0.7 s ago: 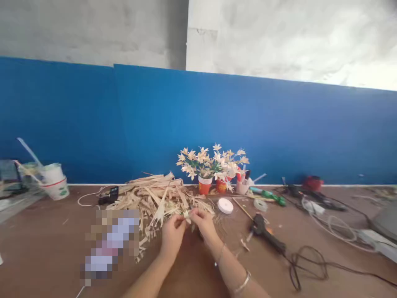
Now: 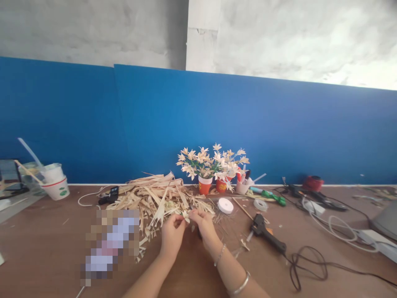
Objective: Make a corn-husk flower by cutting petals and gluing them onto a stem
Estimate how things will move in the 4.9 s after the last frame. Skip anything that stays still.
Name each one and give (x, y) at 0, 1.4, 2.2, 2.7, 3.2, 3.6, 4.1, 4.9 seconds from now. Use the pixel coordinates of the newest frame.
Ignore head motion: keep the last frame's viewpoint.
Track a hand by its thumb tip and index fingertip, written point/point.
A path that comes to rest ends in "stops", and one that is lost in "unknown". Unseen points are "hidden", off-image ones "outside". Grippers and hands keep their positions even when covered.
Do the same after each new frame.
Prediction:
left hand: (185, 220)/(185, 221) (192, 219)/(193, 222) (192, 220)/(190, 222) (192, 221)/(192, 224) (193, 222)/(193, 227) (192, 220)/(192, 222) (188, 219)/(190, 221) (189, 217)/(191, 220)
right hand: (190, 215)/(191, 219) (194, 209)/(193, 213) (191, 213)/(192, 218) (191, 214)/(194, 220) (192, 214)/(193, 217) (193, 212)/(195, 215) (191, 220)/(187, 218) (245, 206)/(243, 207)

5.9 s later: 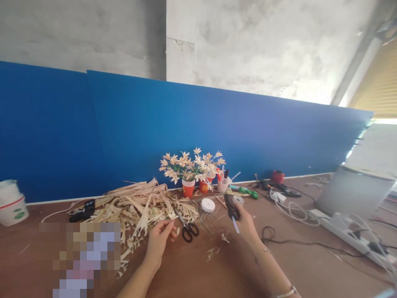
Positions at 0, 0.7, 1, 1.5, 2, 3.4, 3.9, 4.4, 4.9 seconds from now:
black hot glue gun: (233, 209) (182, 232) (182, 232) (182, 232) (183, 232) (224, 214) (239, 223) stops
right hand: (231, 214)/(228, 212) (188, 237)/(186, 236) (188, 236)/(186, 235) (188, 236)/(187, 235) (189, 237)/(187, 236) (226, 225)/(225, 216) (210, 218)/(207, 220) (180, 230)/(180, 231) (180, 229)/(181, 231)

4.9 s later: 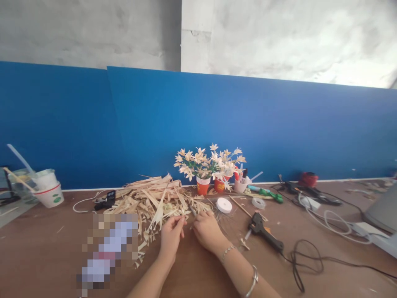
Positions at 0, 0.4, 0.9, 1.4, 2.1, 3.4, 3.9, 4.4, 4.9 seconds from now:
small corn-husk petal: (191, 228) (192, 228) (193, 220) (193, 219) hidden hidden hidden hidden hidden
left hand: (186, 217)/(186, 222) (188, 218)/(187, 222) (190, 223)/(191, 225) (190, 223)/(191, 226) (183, 218)/(185, 222) (189, 223)/(191, 224) (189, 218)/(189, 223) (189, 220)/(190, 223) (192, 222)/(192, 226)
right hand: (194, 227)/(195, 229) (197, 230)/(193, 229) (195, 226)/(196, 229) (195, 225)/(196, 230) (203, 220)/(201, 222) (195, 224)/(193, 229) (195, 221)/(193, 222) stops

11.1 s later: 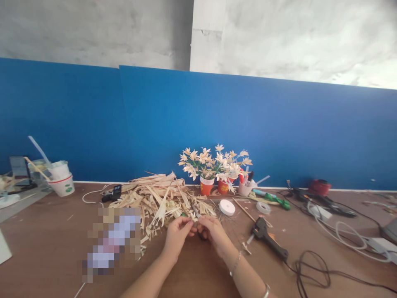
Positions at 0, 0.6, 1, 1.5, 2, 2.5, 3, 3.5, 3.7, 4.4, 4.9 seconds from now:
left hand: (194, 221)/(193, 223) (196, 223)/(194, 224) (195, 223)/(194, 224) (194, 223)/(194, 226) (194, 223)/(193, 223) (195, 223)/(194, 222) (187, 216)/(187, 216) (193, 219)/(193, 218) (195, 222)/(193, 219) (191, 222)/(192, 223) (189, 217)/(190, 222)
right hand: (197, 219)/(200, 227) (200, 224)/(197, 223) (200, 222)/(198, 223) (199, 222)/(198, 224) (199, 225)/(197, 221) (201, 221)/(198, 221) (204, 218)/(202, 218) (203, 220)/(200, 221) (202, 220)/(199, 221) (207, 216)/(203, 216) (206, 230)/(206, 227)

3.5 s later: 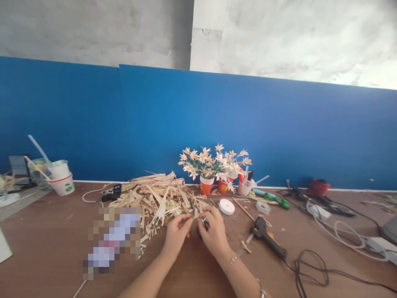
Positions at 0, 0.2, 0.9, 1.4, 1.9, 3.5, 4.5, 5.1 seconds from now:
small corn-husk flower on green stem: (194, 215) (194, 216) (194, 217) (189, 213) (188, 211) (185, 212) (177, 210) (176, 209)
black-handled scissors: (203, 224) (203, 224) (203, 224) (203, 225) (205, 219) (210, 215) (201, 226) (201, 226)
left hand: (193, 219)/(192, 217) (195, 221)/(193, 218) (191, 221)/(192, 222) (189, 216)/(190, 221) (186, 213)/(189, 217) (186, 215)/(186, 214) (178, 211)/(177, 211) (178, 210)/(176, 211)
right hand: (202, 219)/(199, 220) (202, 219)/(198, 220) (206, 215)/(203, 215) (206, 229)/(206, 226) (208, 225)/(204, 216) (202, 213)/(207, 207) (202, 217)/(196, 231) (201, 218)/(196, 232)

